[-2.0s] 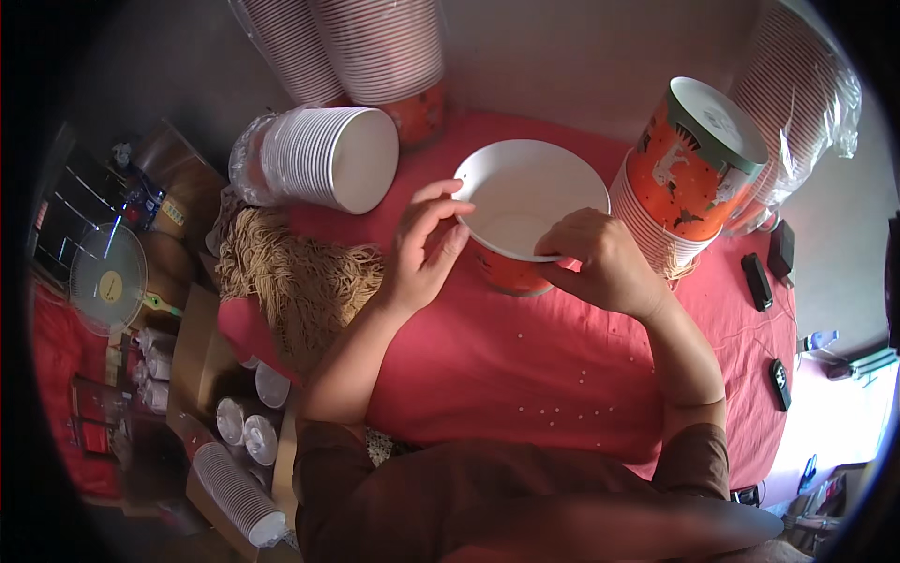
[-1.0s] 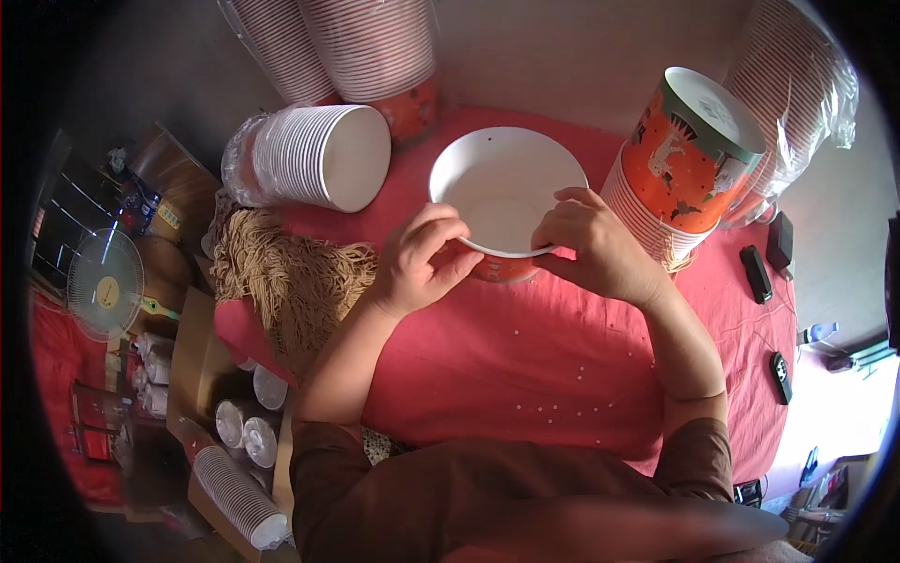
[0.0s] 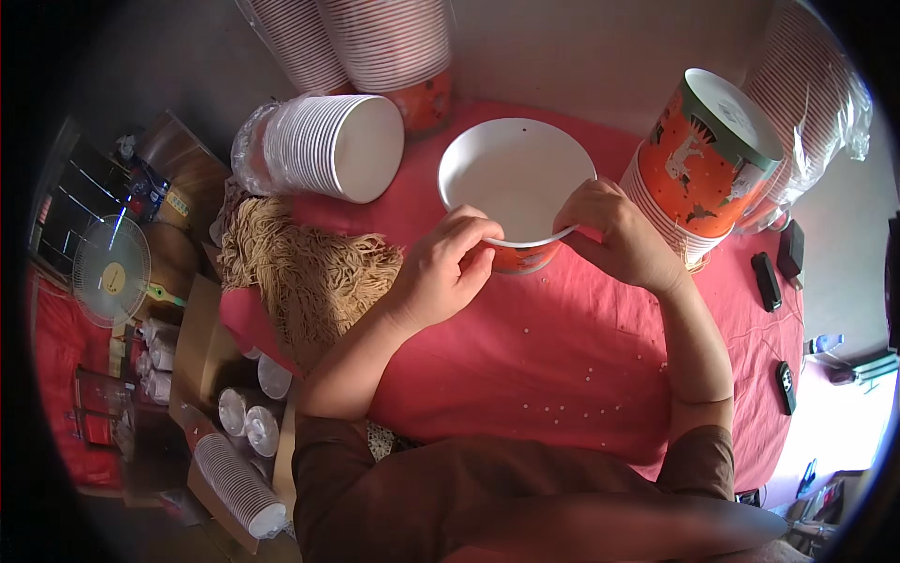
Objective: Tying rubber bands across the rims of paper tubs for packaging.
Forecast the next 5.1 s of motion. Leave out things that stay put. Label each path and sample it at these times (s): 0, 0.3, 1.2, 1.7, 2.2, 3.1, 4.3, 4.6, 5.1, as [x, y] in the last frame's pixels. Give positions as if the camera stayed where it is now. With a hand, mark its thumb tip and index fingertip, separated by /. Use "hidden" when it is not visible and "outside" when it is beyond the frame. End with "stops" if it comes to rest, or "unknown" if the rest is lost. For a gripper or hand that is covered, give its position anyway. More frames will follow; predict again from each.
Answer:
orange paper tub with white interior: [516, 190] [517, 192] [534, 192] [549, 197] [552, 196] [553, 199] [554, 197] [575, 199] [573, 201]
thin tan band strand: hidden hidden hidden hidden hidden [524, 279] [534, 255] [533, 262] [542, 227]
left hand: [491, 251]/[497, 235] [493, 258]/[502, 244] [494, 265]/[525, 250] [375, 224]/[369, 220] [374, 245]/[369, 240] [517, 278]/[511, 273] [530, 265]/[520, 261] [529, 273]/[518, 274] [495, 255]/[490, 242]
right hand: [571, 240]/[566, 232] [572, 243]/[566, 235] [561, 268]/[558, 257] [545, 259]/[547, 251] [546, 260]/[547, 252] [555, 276]/[552, 245] [557, 244]/[550, 234] [548, 259]/[537, 254] [596, 200]/[588, 192]

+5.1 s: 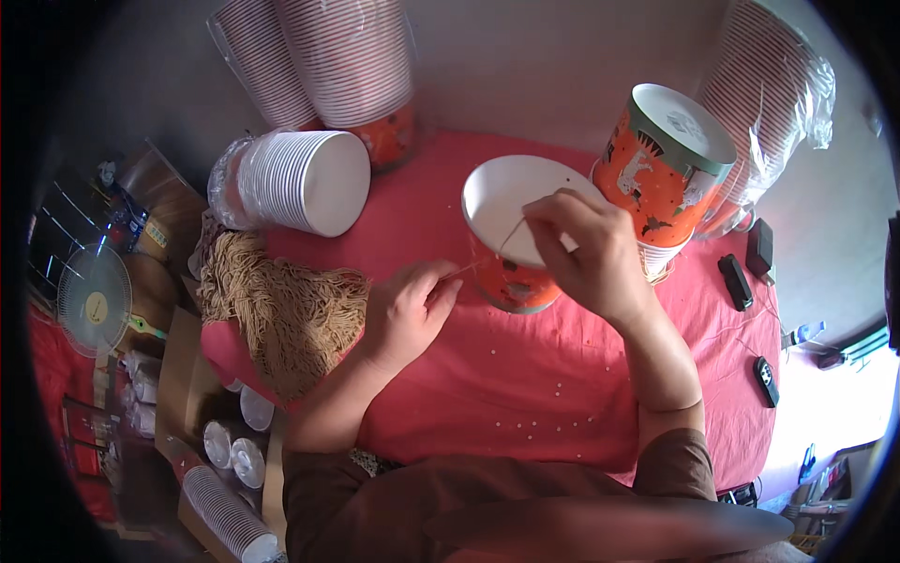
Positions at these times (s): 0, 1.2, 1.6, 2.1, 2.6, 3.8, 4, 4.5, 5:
orange paper tub with white interior: [526, 225] [518, 237] stops
thin tan band strand: [498, 252] [494, 287] [494, 291] [503, 272] [498, 281] [492, 273] [492, 272] [509, 277] [499, 298]
left hand: [457, 281]/[451, 269] [444, 301]/[459, 288] [453, 285]/[453, 279] [483, 278]/[483, 278] [479, 274]/[478, 268] [476, 275]/[482, 274] [477, 275]/[479, 276] [471, 272]/[474, 270] [475, 284]/[477, 278]
right hand: [546, 223]/[537, 216] [549, 298]/[551, 272] [527, 313]/[538, 292] [519, 313]/[525, 304] [519, 286]/[514, 279] [507, 299]/[502, 280] [514, 292]/[511, 275] [522, 272]/[530, 258] [508, 294]/[512, 279]

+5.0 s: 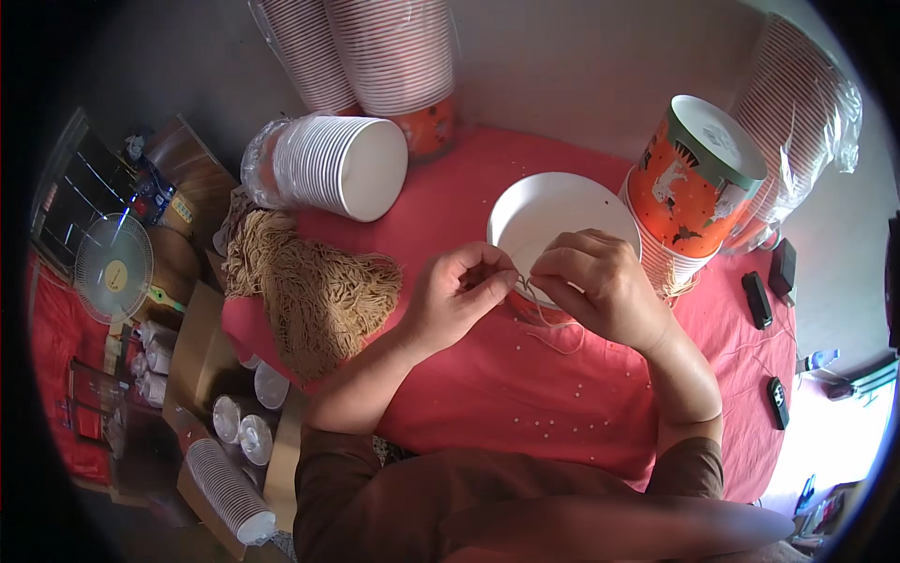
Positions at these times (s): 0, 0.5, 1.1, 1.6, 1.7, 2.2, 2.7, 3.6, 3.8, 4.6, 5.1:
thin tan band strand: [532, 293] [541, 311] [537, 308] [540, 313] [536, 313] [515, 284] [515, 277] [528, 265] [530, 266] [535, 286] [528, 277]
left hand: [509, 278]/[511, 272] [518, 292]/[517, 284] [516, 286]/[514, 283] [522, 302]/[519, 293] [517, 301]/[515, 293] [505, 279]/[508, 273] [499, 267]/[507, 269] [509, 271]/[509, 266] [512, 272]/[511, 271] [524, 294]/[522, 276] [512, 282]/[513, 271]
right hand: [541, 289]/[546, 275] [533, 294]/[539, 279] [537, 292]/[543, 283] [535, 300]/[548, 301] [533, 299]/[546, 293] [526, 302]/[527, 278] [531, 293]/[529, 271] [548, 273]/[553, 267] [557, 279]/[555, 266] [545, 307]/[543, 286] [555, 293]/[547, 271]

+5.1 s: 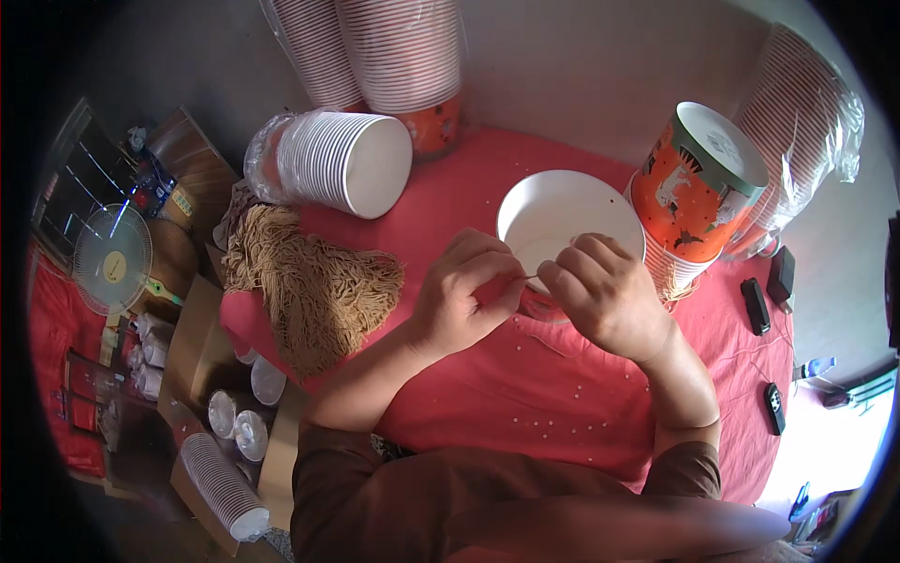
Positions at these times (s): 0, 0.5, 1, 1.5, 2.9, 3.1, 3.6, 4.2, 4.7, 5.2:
orange paper tub with white interior: [565, 235] [565, 243] [566, 242] [528, 246] [520, 210] [520, 210] [520, 210] [520, 210] [520, 210] [532, 205]
thin tan band strand: [532, 277] [573, 254] [578, 248] [515, 244] [595, 197] [594, 190] [528, 201] [498, 215] [507, 211] [527, 210]
left hand: [515, 282]/[517, 271] [515, 278]/[516, 272] [540, 312]/[548, 283] [441, 200]/[445, 193] [522, 293]/[534, 291] [509, 276]/[519, 272] [523, 288]/[524, 284] [524, 292]/[526, 292] [520, 285]/[522, 274] [509, 273]/[513, 262]
right hand: [558, 293]/[551, 272] [616, 249]/[620, 234] [612, 243]/[616, 230] [576, 279]/[568, 263] [619, 216]/[617, 211] [635, 193]/[634, 186] [564, 286]/[552, 238] [550, 290]/[542, 279] [555, 284]/[552, 272] [569, 256]/[569, 248]

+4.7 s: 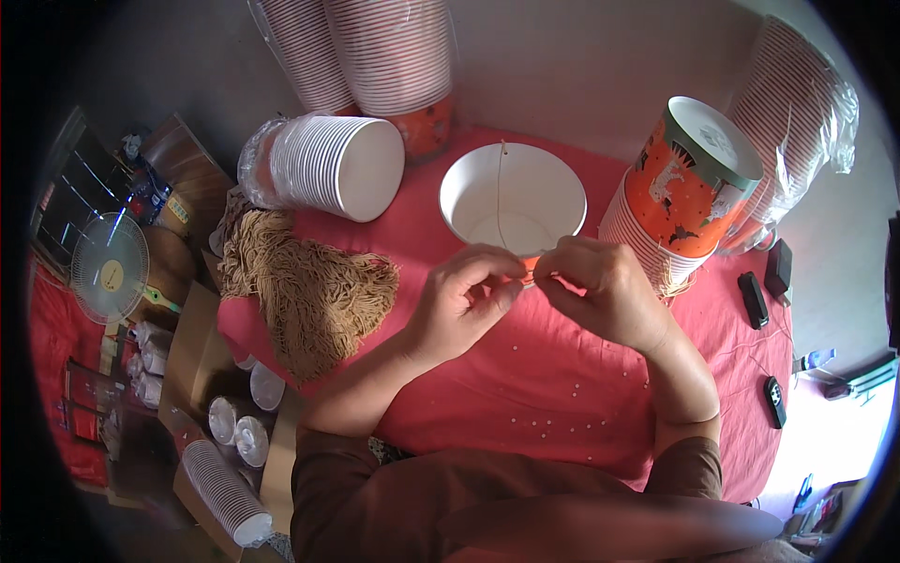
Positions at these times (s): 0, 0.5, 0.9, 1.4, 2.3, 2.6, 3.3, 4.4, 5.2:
orange paper tub with white interior: [513, 208] [525, 204] [567, 208] [571, 209] [562, 225] [562, 224] [534, 225] stops
thin tan band strand: [499, 211] [520, 210] [580, 199] [583, 203] [568, 215] [569, 216] [554, 229] [546, 231] [544, 219]
left hand: [515, 285]/[516, 274] [504, 273]/[507, 262] [502, 288]/[516, 278] [508, 293]/[521, 278] [526, 300]/[514, 290] [525, 295]/[518, 287] [470, 258]/[477, 254] [513, 288]/[516, 279] [524, 303]/[524, 293]
right hand: [550, 283]/[546, 271] [564, 254]/[563, 246] [555, 280]/[560, 275] [544, 291]/[549, 283] [545, 286]/[538, 278] [545, 285]/[538, 277] [556, 280]/[553, 261] [551, 287]/[548, 277] [544, 284]/[533, 267]

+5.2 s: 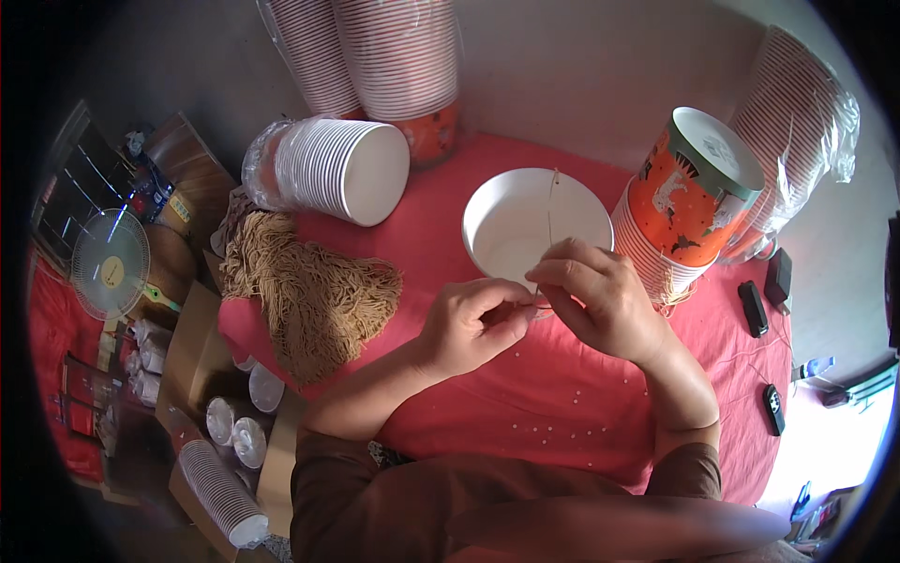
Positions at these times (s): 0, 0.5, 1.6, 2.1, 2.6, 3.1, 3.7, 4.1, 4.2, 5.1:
thin tan band strand: [550, 228] [546, 239] [538, 245] [549, 230] stops
left hand: [528, 311]/[528, 300] [513, 295]/[518, 290] [508, 285]/[504, 278] [515, 294]/[517, 288] [519, 302]/[518, 293] [513, 301]/[513, 292] [519, 300]/[524, 289] [520, 304]/[523, 294] [520, 304]/[522, 296] [511, 294]/[504, 291]
right hand: [549, 292]/[538, 275] [535, 310]/[532, 285] [560, 278]/[568, 270] [536, 302]/[540, 285] [534, 301]/[536, 287] [535, 304]/[534, 288] [537, 300]/[538, 293] [536, 305]/[539, 293] [535, 306]/[538, 292] [526, 303]/[528, 290]

